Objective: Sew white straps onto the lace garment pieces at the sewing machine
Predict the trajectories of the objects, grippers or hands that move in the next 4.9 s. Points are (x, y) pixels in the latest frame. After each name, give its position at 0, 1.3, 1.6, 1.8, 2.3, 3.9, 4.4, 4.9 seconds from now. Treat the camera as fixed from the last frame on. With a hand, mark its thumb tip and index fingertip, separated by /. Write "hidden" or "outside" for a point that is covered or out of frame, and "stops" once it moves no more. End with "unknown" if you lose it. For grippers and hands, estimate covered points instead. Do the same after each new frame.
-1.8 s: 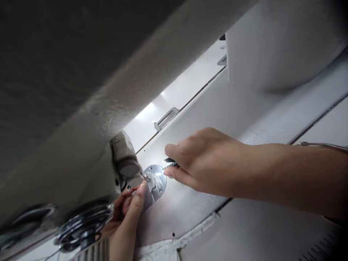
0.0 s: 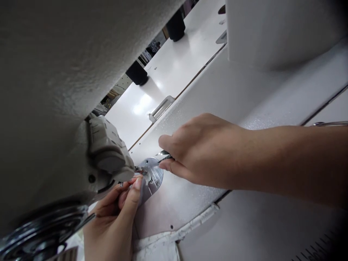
left hand: (136, 180)/(132, 182) (136, 181)/(131, 182) (135, 181)/(130, 182) (137, 181)/(131, 181) (136, 181)/(130, 183) (135, 180)/(131, 180) (140, 185)/(135, 180) (155, 168)/(156, 161)
right hand: (165, 157)/(175, 154) (167, 159)/(179, 154) (150, 131)/(179, 154) (154, 139)/(178, 155) (163, 162)/(175, 156) unknown

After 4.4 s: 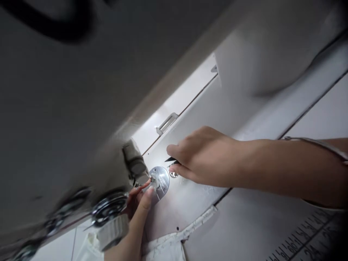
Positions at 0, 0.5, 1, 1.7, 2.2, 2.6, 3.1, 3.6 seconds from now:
white lace garment piece: (163, 249) (163, 249) (163, 249) outside (116, 241) (117, 240) (117, 234) (115, 234)
left hand: (150, 189)/(144, 186) (163, 174)/(164, 168) (158, 181)/(160, 171) (188, 217)/(180, 213) (174, 186)/(177, 183) (175, 194)/(178, 189) (172, 190)/(181, 190) (170, 197)/(175, 182)
right hand: (173, 166)/(181, 163) (178, 162)/(178, 161) (173, 161)/(171, 160) (204, 228)/(191, 206) (185, 180)/(180, 179) (175, 185)/(176, 184) (182, 181)/(174, 181) (186, 180)/(179, 181)

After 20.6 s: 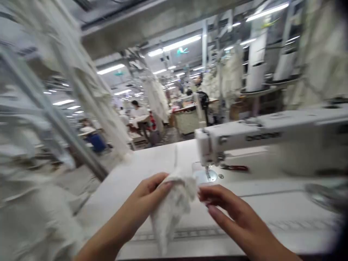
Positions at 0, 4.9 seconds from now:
white lace garment piece: (171, 203) (170, 188)
left hand: (177, 185)/(181, 187) (202, 190)/(198, 189)
right hand: (217, 210)/(207, 194) (214, 188)/(210, 190)

